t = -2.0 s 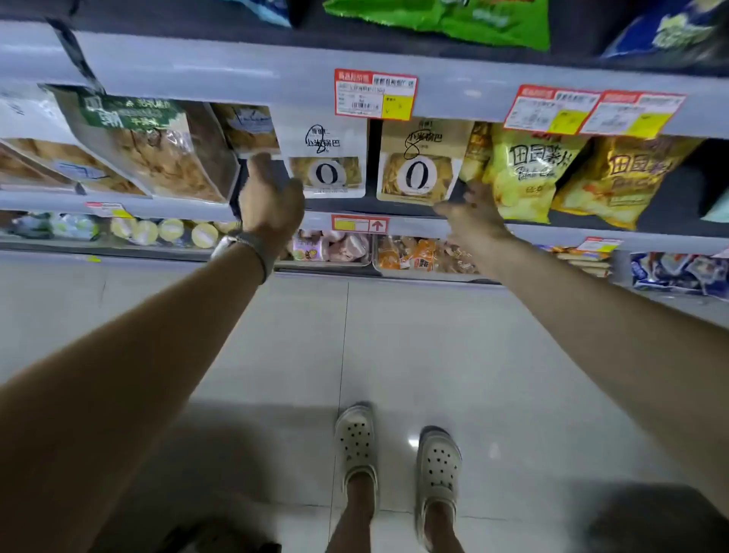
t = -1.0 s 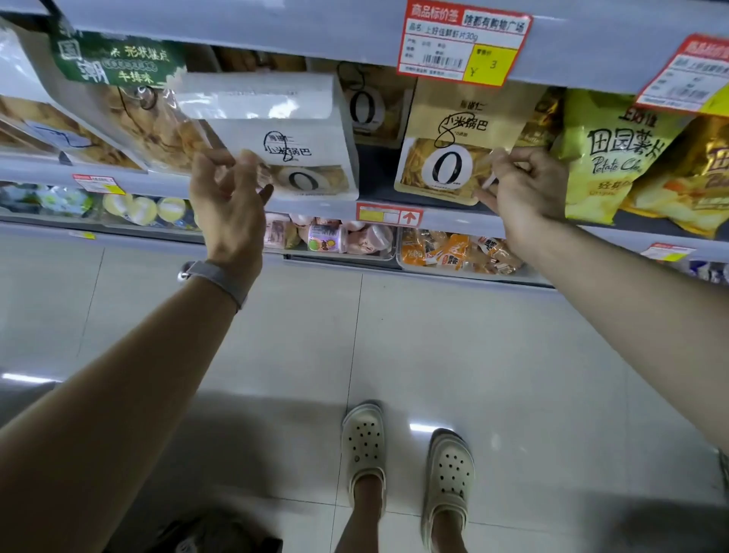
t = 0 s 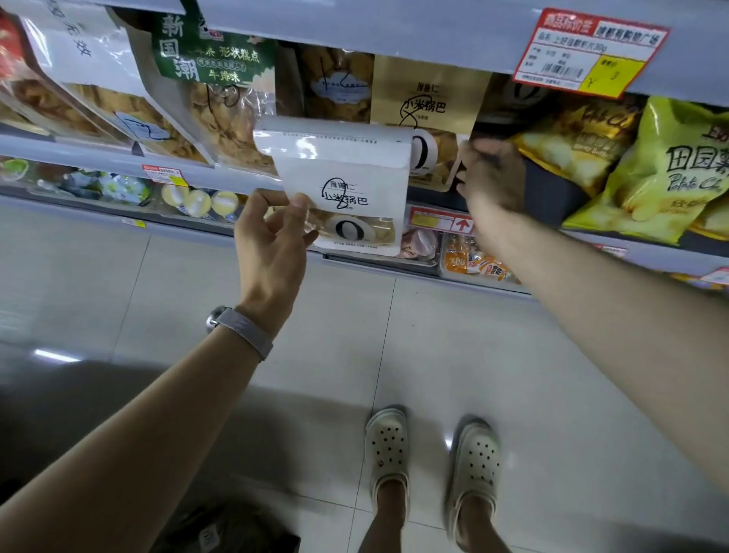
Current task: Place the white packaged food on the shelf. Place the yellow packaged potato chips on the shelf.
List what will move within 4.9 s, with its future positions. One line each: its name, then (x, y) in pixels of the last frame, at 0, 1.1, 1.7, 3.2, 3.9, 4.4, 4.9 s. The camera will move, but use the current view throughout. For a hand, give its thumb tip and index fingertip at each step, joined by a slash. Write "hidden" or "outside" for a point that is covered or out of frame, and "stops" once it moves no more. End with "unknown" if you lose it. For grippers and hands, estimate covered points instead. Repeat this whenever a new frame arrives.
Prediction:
white millet crisp pouch: (339, 188) (551, 157) (535, 148) (552, 157) stops
tan millet crisp pouch: (424, 120) (420, 137) stops
lime-yellow potato chip bag: (672, 171) (672, 171) (672, 171) (693, 178) (694, 179) (693, 185) (603, 248)
golden potato chip bag: (715, 217) (715, 217) (715, 217) (715, 217) outside outside (708, 174)
left hand: (300, 196)/(298, 209) (517, 174)/(506, 155) (503, 220)/(480, 166) (710, 225)/(622, 177) outside/(636, 169) (712, 201)/(634, 177) (619, 258)/(530, 242)
right hand: (463, 137)/(470, 142) (577, 186)/(582, 187) (556, 177)/(566, 179) outside outside outside (698, 189)/(724, 164)

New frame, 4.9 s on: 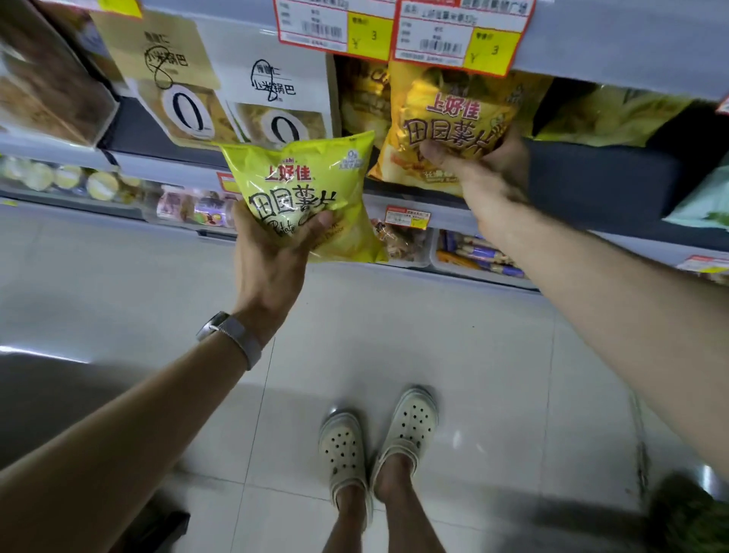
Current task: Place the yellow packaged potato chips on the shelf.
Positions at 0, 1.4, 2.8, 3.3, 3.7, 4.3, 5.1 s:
lime-yellow potato chip bag: (305, 200) (557, 203) (531, 157) (520, 175) stops
golden potato chip bag: (450, 128) (394, 153) stops
left hand: (333, 210)/(277, 200) (591, 245)/(521, 203) (531, 217)/(503, 171) (560, 296)/(556, 269) outside unknown
right hand: (420, 141)/(472, 118) (563, 254)/(581, 231) (558, 192)/(559, 178) (613, 282)/(610, 271) outside unknown

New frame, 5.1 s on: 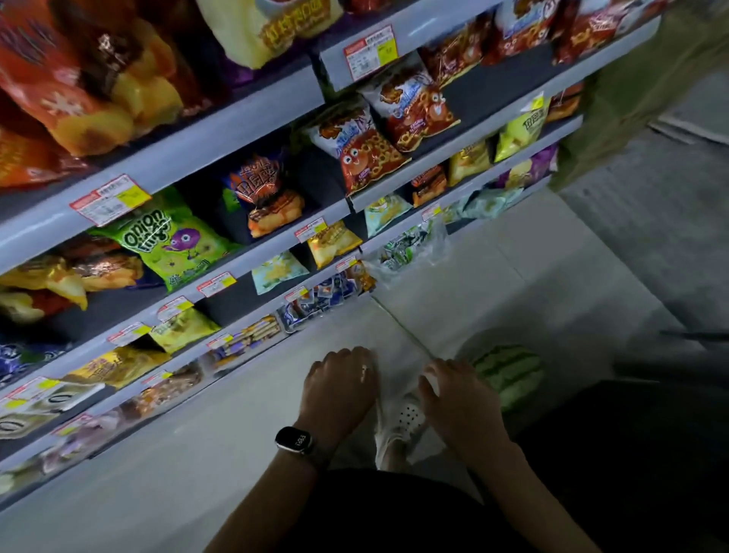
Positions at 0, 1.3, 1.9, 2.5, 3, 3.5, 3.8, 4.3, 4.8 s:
golden potato chip bag: (334, 243) (334, 243) (324, 244) (313, 245) (289, 287) (322, 266) (360, 235) (369, 207) (370, 211)
pale blue snack bag: (386, 212) (386, 212) (375, 207) (369, 208) (323, 233) (317, 239) stops
left hand: (367, 363)/(368, 354) (348, 262)/(319, 251) unknown
right hand: (422, 376)/(430, 382) (383, 238)/(397, 212) (371, 219)/(389, 195) (364, 227)/(377, 206) (323, 250)/(336, 225) (344, 247)/(349, 237) (385, 239)/(383, 239) (387, 209)/(386, 198) (386, 217)/(387, 205)

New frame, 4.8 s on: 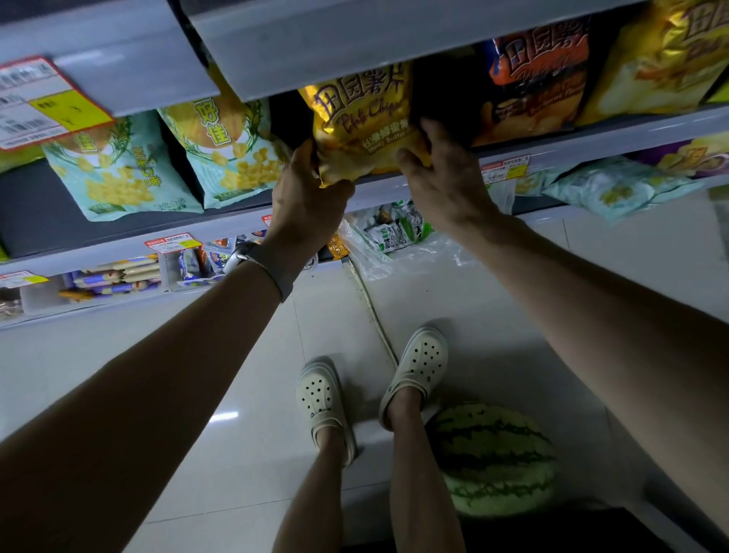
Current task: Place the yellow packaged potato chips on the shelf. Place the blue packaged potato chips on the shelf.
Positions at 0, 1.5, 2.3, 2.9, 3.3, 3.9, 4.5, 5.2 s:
dark blue flame-print chip bag: (533, 82) (522, 84) (523, 91) (417, 198) (394, 189) (621, 111) (696, 29) (683, 37)
golden potato chip bag: (661, 59) (654, 61) (647, 48) (514, 70) (485, 80) (466, 99) stops
left hand: (353, 186)/(335, 158) (563, 112)/(501, 83) (559, 137)/(497, 97) (452, 243)/(400, 209) (434, 239)/(382, 209) (656, 163)/(580, 131) outside/(638, 57) (626, 152)/(606, 132)
right hand: (397, 148)/(413, 119) (675, 62)/outside (640, 60)/(696, 37) (493, 100)/(557, 67) (460, 111)/(524, 70) (690, 142)/(665, 150) (696, 95)/(701, 63) (683, 129)/(724, 71)

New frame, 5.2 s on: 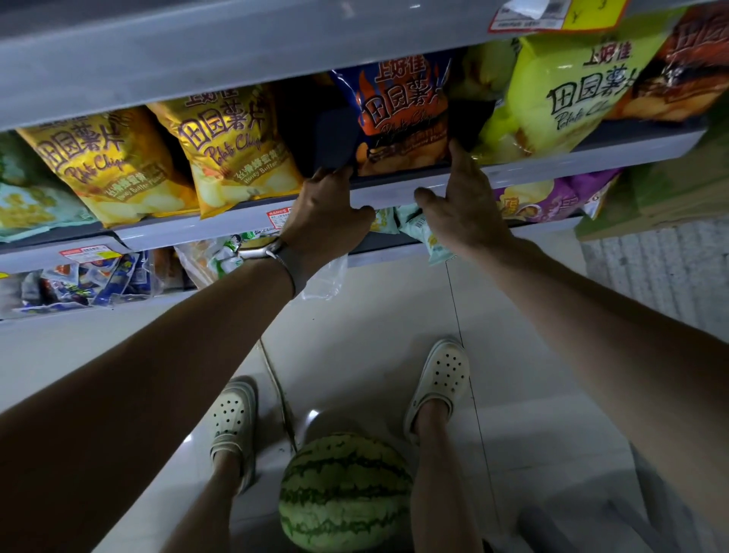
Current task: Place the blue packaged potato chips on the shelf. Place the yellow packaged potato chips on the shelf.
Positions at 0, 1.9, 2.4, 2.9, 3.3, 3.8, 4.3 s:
lime-yellow potato chip bag: (575, 91) hidden (531, 160) (414, 214) (434, 220) (462, 210) (633, 169)
dark blue flame-print chip bag: (678, 66) hidden hidden (536, 96) (536, 95) (530, 103) (530, 103)

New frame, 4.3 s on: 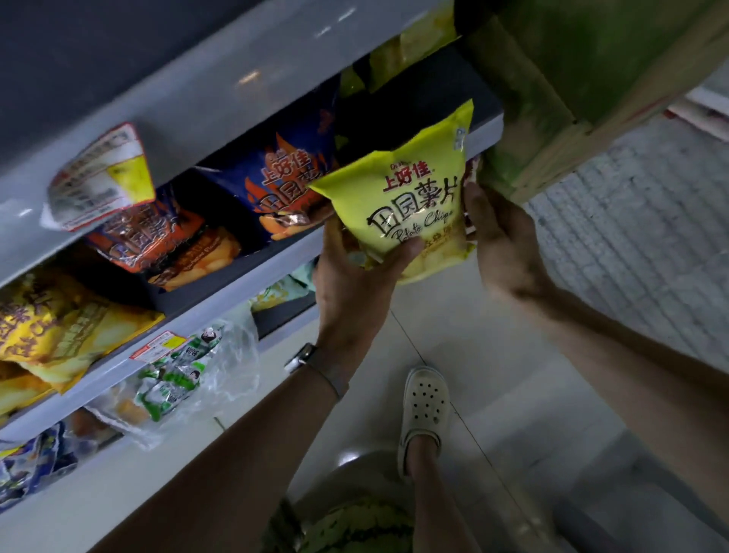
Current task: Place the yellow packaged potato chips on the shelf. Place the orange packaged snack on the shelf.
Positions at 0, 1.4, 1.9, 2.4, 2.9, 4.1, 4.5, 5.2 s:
lime-yellow potato chip bag: (408, 203) (429, 78) (432, 112) stops
left hand: (418, 240)/(365, 210) (443, 155)/(391, 116) (429, 274)/(418, 255) outside unknown
right hand: (473, 187)/(446, 197) (477, 97)/(486, 82) (462, 227)/(461, 239) outside unknown

